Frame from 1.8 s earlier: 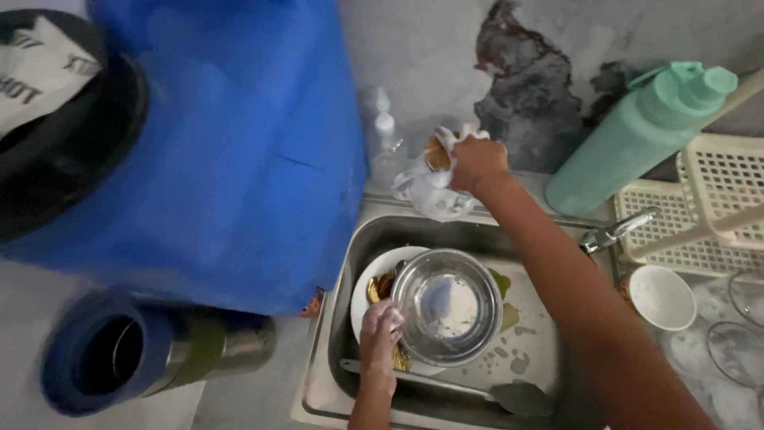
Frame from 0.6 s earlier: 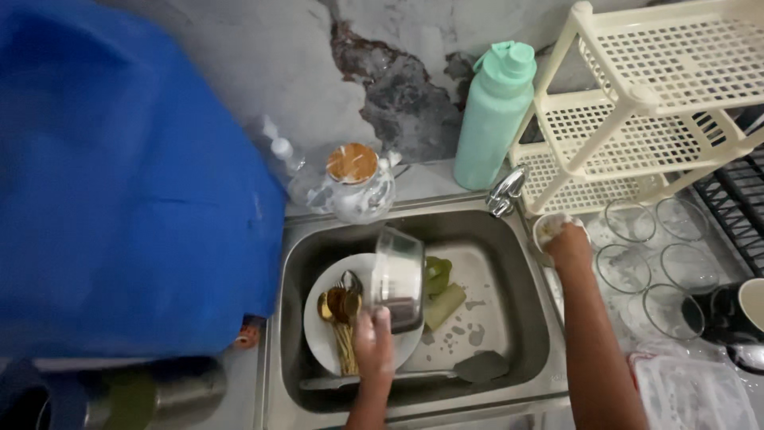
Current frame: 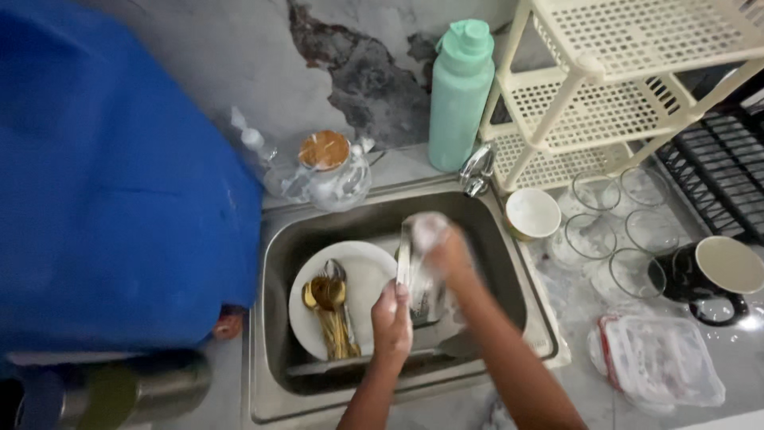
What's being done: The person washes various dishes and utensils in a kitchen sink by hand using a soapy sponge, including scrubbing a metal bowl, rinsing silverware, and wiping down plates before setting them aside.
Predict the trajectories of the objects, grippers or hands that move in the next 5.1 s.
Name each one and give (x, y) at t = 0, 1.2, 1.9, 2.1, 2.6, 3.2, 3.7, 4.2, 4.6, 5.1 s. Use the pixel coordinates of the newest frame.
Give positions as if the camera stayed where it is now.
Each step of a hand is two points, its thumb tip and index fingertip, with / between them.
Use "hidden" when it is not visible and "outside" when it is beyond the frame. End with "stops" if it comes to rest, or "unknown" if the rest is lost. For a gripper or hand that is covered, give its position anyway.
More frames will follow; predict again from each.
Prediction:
metal bowl: (424, 277) (405, 297) (364, 280) (374, 288) (401, 312) (402, 305) (429, 277) (399, 277) (386, 277) (390, 274)
soapy yellow sponge: (427, 232) (451, 243) (422, 298) (383, 270) (375, 300) (469, 284) (408, 275) (386, 335) (400, 321) (405, 314)
left hand: (402, 295)/(410, 286) (350, 310)/(354, 311) (332, 303)/(338, 309) (353, 307)/(342, 303) (378, 302)/(355, 345) (355, 304)/(375, 312) (383, 309)/(387, 308) (360, 307)/(345, 294) (361, 315)/(362, 315) (369, 320)/(367, 308)
right hand: (428, 257)/(410, 229) (433, 242)/(442, 254) (414, 291)/(413, 263) (369, 299)/(361, 273) (384, 298)/(384, 292) (481, 260)/(469, 257) (394, 329)/(382, 306) (384, 364)/(385, 346) (416, 340)/(410, 338) (428, 336)/(424, 340)

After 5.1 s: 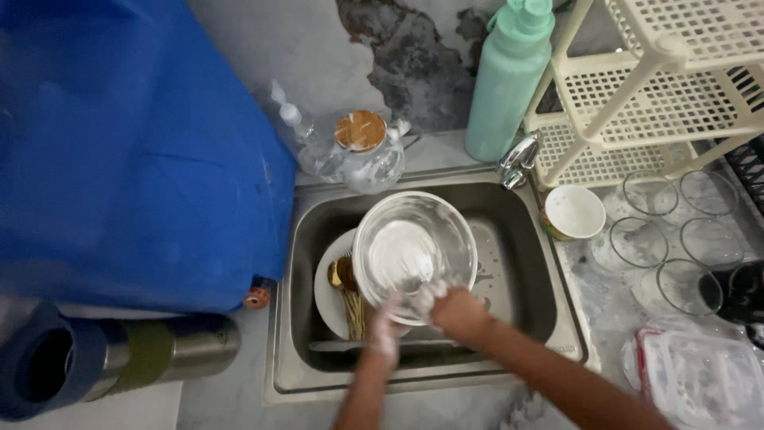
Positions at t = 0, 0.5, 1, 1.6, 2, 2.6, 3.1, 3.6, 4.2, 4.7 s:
metal bowl: (414, 257) (433, 264) (409, 256) (482, 246) (506, 241) (480, 242) (472, 252) (466, 249) stops
soapy yellow sponge: (426, 297) (422, 247) (422, 231) (534, 266) (541, 284) (489, 273) (479, 275) (530, 218) (535, 215) (418, 257)
pale green cylindrical infuser: hidden hidden hidden hidden hidden (472, 318) (375, 295) (360, 265) (348, 270) hidden
olive green plastic lid: (438, 241) (438, 241) (438, 241) (438, 241) (443, 253) hidden hidden (326, 261) (319, 278) (319, 278)
left hand: (391, 301)/(388, 288) (384, 298)/(387, 294) (365, 270)/(350, 268) (461, 281)/(454, 260) (466, 265)/(460, 250) (485, 329)/(480, 307) (392, 296)/(370, 277) (372, 273)/(334, 269) (376, 279)/(329, 272) (369, 296)/(381, 265)
right hand: (447, 321)/(443, 325) (410, 289)/(418, 253) (431, 263)/(437, 257) (523, 303)/(501, 258) (520, 301)/(526, 293) (499, 295)/(494, 291) (478, 302)/(478, 305) (518, 228)/(520, 226) (528, 214)/(532, 209) (389, 291)/(385, 267)

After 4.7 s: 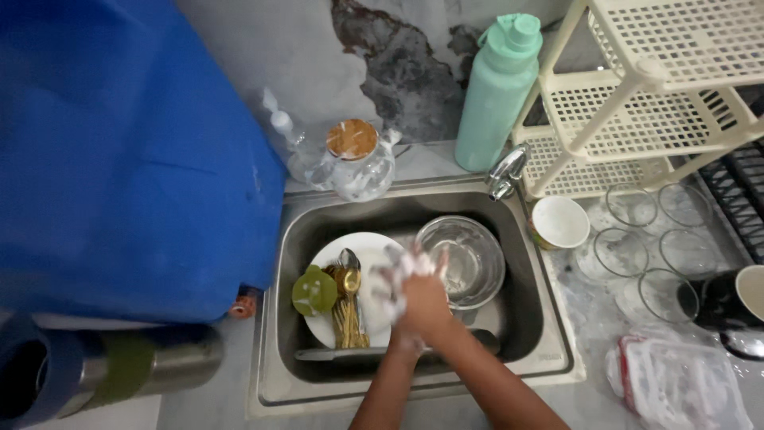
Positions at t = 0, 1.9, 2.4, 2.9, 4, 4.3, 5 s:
soapy yellow sponge: (412, 269) (437, 313) (458, 332) (479, 277) (465, 269) (434, 313) (437, 310)
pale green cylindrical infuser: hidden (416, 305) (415, 323) (448, 279) (457, 268) (463, 262) (463, 262)
olive green plastic lid: (314, 290) (314, 290) (314, 290) (318, 284) (418, 287) (403, 286) (403, 288)
left hand: (363, 307)/(376, 276) (386, 297)/(377, 302) (398, 307)/(410, 321) (349, 294)/(326, 276) (394, 274)/(395, 267) (392, 276)/(398, 264) (382, 289)/(410, 284)
right hand: (383, 302)/(379, 278) (413, 337)/(408, 313) (437, 349)/(432, 334) (472, 282)/(482, 280) (456, 280)/(459, 261) (419, 332)/(412, 295) (423, 314)/(422, 302)

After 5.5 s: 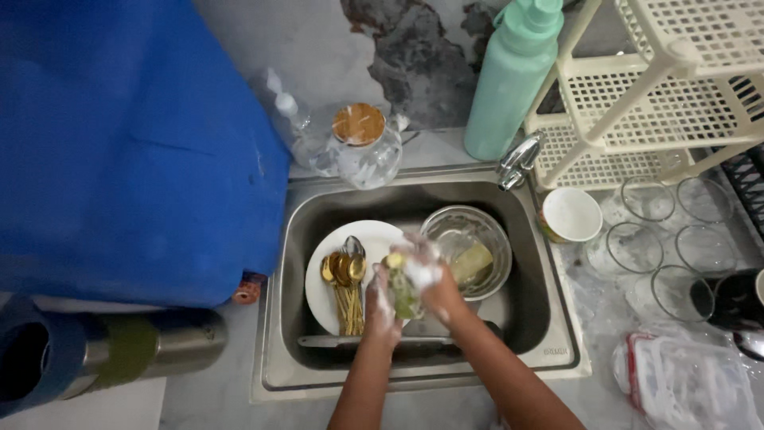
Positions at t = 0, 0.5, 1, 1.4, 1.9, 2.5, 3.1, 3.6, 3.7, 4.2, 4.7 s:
soapy yellow sponge: (412, 265) (427, 285) (409, 300) (454, 261) (462, 256) (495, 264) (488, 219) (474, 225) (492, 236) (432, 217) (472, 181)
olive green plastic lid: (402, 291) (408, 298) (416, 283) (438, 261) (446, 273) (449, 255) stops
grey spatula: (408, 340) (408, 340) (408, 340) (408, 340) (391, 339) (408, 322) (402, 324) (400, 323) (400, 318) (431, 299) (442, 286)
left hand: (375, 263)/(404, 263) (388, 267)/(412, 276) (384, 277)/(407, 278) (395, 274)/(401, 279) (444, 348)/(445, 336) (468, 307)/(464, 315) (453, 295)/(445, 301) (437, 299)/(434, 302) (433, 301)/(431, 301) (441, 290)/(450, 312) (452, 276)/(460, 298)
right hand: (413, 265)/(401, 252) (419, 278)/(415, 269) (402, 331)/(391, 312) (434, 286)/(443, 259) (458, 264)/(462, 264) (491, 268)/(486, 258) (490, 215)/(491, 210) (469, 229)/(452, 226) (478, 245)/(461, 227) (477, 201)/(443, 195) (501, 186)/(453, 180)

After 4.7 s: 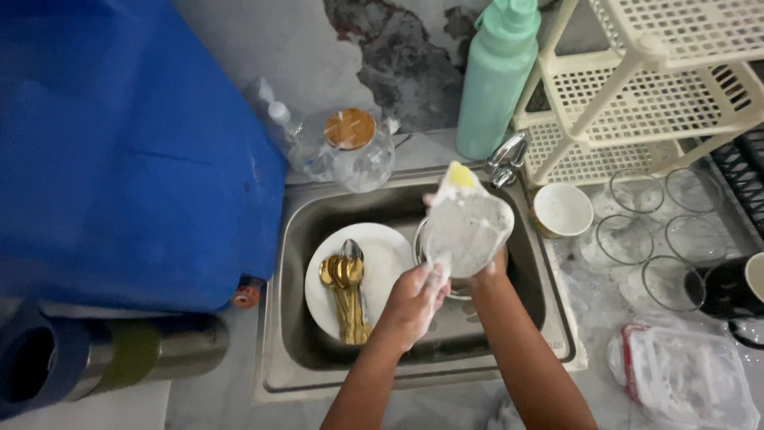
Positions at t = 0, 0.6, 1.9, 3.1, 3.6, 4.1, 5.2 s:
soapy yellow sponge: (460, 180) (437, 249) (414, 284) (537, 318) (534, 321) (533, 298) (498, 180)
grey spatula: (431, 284) (414, 252) (408, 223) (413, 200) (430, 166) (424, 170) (424, 170)
left hand: (444, 274)/(452, 296) (428, 240)/(409, 229) (411, 290)/(415, 288) (388, 195)/(378, 189) (414, 138)/(414, 127) (446, 138)/(443, 139) (490, 191)/(493, 203)
right hand: (487, 185)/(441, 181) (419, 234)/(417, 234) (409, 275)/(415, 278) (519, 320)/(522, 316) (521, 324)/(522, 321) (517, 303)/(526, 285) (493, 190)/(498, 190)

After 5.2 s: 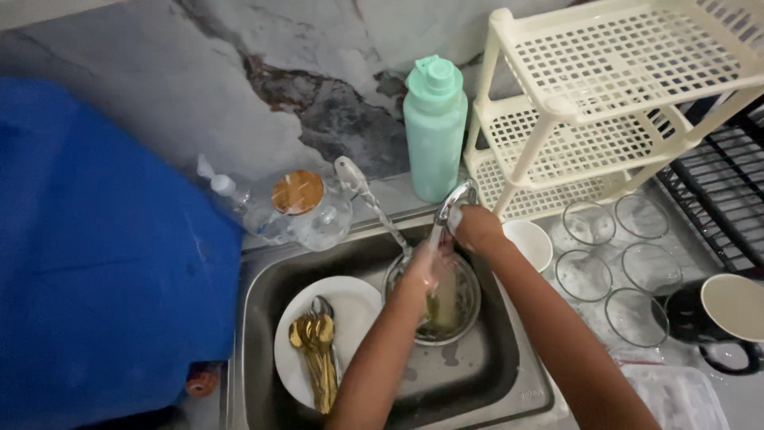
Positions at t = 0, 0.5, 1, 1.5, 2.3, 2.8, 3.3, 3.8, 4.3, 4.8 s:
soapy yellow sponge: (458, 220) (461, 222) (472, 259) (522, 342) (503, 364) (506, 362) (527, 220) (530, 232) (445, 296) (420, 288)
gold spoon: hidden hidden hidden hidden hidden hidden hidden (324, 340) (333, 330) (348, 333)
left hand: (452, 231)/(457, 242) (388, 279)/(391, 272) (328, 335)/(335, 321) outside unknown
right hand: (454, 231)/(460, 229) (455, 236)/(464, 225) (482, 268)/(480, 227) (507, 319)/(506, 300) (488, 346)/(484, 330) (493, 350)/(490, 331) (526, 244)/(530, 211) (535, 242)/(534, 224) (432, 289)/(436, 286) (398, 286)/(400, 275)

